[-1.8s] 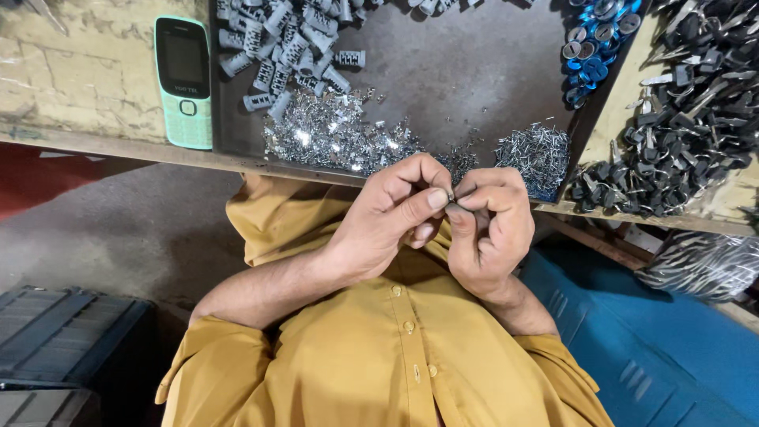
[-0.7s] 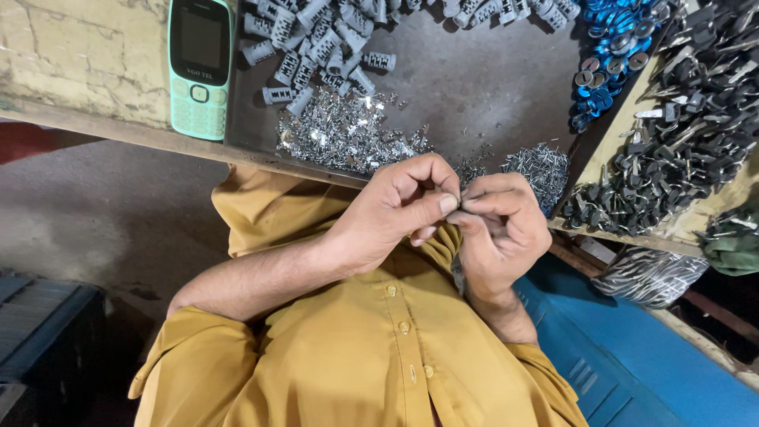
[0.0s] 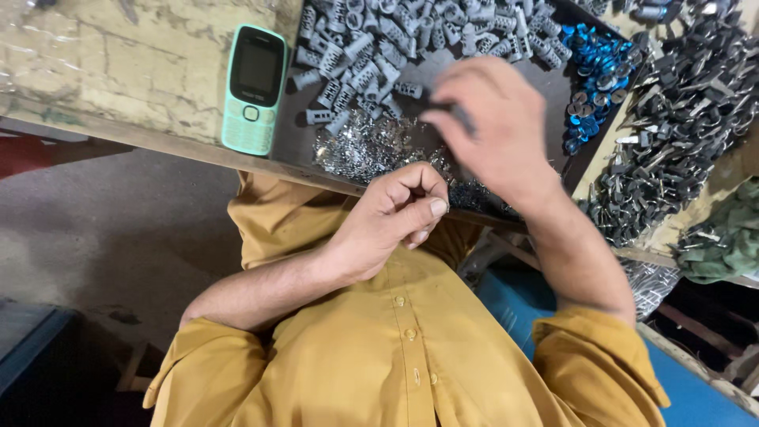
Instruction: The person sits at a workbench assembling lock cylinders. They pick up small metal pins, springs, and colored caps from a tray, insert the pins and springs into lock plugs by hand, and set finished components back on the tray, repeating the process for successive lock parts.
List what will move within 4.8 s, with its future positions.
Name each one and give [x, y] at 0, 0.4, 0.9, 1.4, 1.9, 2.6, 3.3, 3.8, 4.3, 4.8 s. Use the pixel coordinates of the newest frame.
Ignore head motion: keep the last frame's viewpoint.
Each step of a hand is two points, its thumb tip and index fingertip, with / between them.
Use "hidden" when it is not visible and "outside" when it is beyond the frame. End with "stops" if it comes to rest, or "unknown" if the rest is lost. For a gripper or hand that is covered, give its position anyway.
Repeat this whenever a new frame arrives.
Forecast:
grey slotted lock plug: hidden hidden [504, 92] [454, 205] [459, 220] [456, 226] hidden hidden hidden hidden
blue lock cap: hidden hidden hidden hidden hidden hidden hidden [487, 181] [456, 212] [463, 212]
tiny metal lock part with spring and pin: [448, 206] [442, 201] [434, 207] [449, 213] [450, 217] [446, 223] hidden hidden hidden hidden
left hand: [443, 204]/[435, 210] [437, 202]/[428, 206] [431, 206]/[422, 208] [445, 213]/[437, 213] [446, 218]/[435, 216] [448, 223]/[431, 220] [427, 203]/[431, 200] [442, 214]/[441, 204] [450, 218]/[449, 207] [457, 218]/[462, 202]
right hand: [433, 115]/[446, 102] [477, 94]/[490, 75] [489, 112]/[500, 82] [463, 209]/[460, 191] [457, 216]/[461, 201] [453, 220]/[463, 210] [523, 152]/[530, 151] [495, 193]/[503, 183] [453, 226]/[458, 205] [457, 247]/[479, 217]

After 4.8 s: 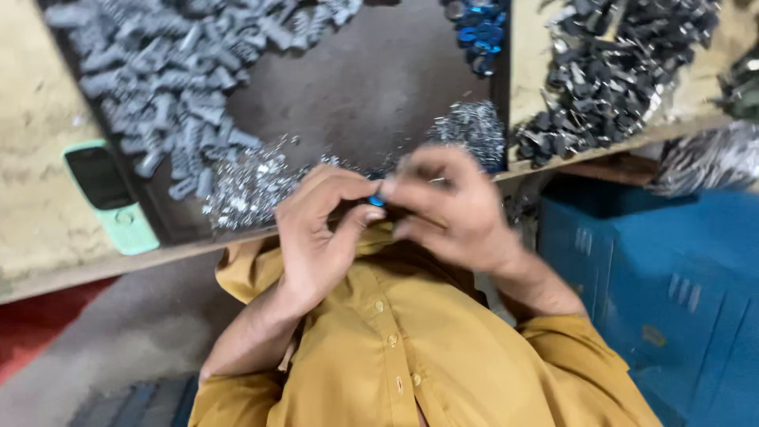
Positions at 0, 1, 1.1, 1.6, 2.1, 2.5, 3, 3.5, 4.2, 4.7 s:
blue lock cap: [376, 200] [371, 200] [365, 204] [347, 143] [329, 82] stops
pair of black-headed keys on a ring: hidden [443, 196] [422, 191] [392, 203] [351, 81] [355, 79] [361, 77] stops
tiny metal lock part with spring and pin: hidden hidden hidden hidden hidden [275, 190] [375, 235] [349, 220] [376, 202] [352, 206]
left hand: [382, 206]/[375, 188] [375, 202]/[371, 184] [374, 209]/[367, 187] [362, 219]/[365, 195] [273, 192]/[250, 184] [277, 194]/[258, 187] [369, 242]/[364, 234] [345, 226]/[333, 227] [369, 206]/[365, 208] [347, 209]/[343, 211]
right hand: [405, 230]/[402, 194] [458, 188]/[456, 178] [424, 189]/[428, 175] [395, 206]/[397, 197] [364, 94]/[349, 70] [322, 133]/[316, 128] [373, 231]/[379, 229] [382, 149]/[367, 130] [391, 189]/[392, 186] [392, 122]/[383, 115]

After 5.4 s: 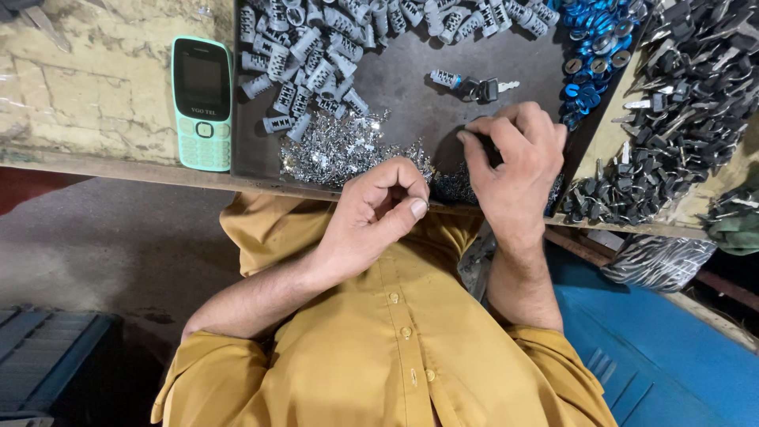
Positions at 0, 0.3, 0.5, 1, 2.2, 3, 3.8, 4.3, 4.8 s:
tiny metal lock part with spring and pin: [427, 205] [431, 207] [456, 215] [463, 221] [454, 219] [459, 228] [453, 218] [462, 224] [463, 214]
left hand: [420, 207]/[415, 207] [425, 210]/[415, 210] [444, 215]/[437, 214] [454, 219]/[447, 218] [448, 221]/[442, 221] [455, 228]/[449, 226] [446, 220]/[441, 222] [458, 222]/[451, 223] [455, 208]/[453, 215]
right hand: [465, 138]/[476, 131] [493, 172]/[498, 167] [468, 215]/[473, 208] [469, 223]/[472, 214] [529, 195]/[536, 183] [545, 201]/[540, 204] [551, 185]/[560, 182] [552, 196]/[548, 202] [463, 215]/[481, 214]

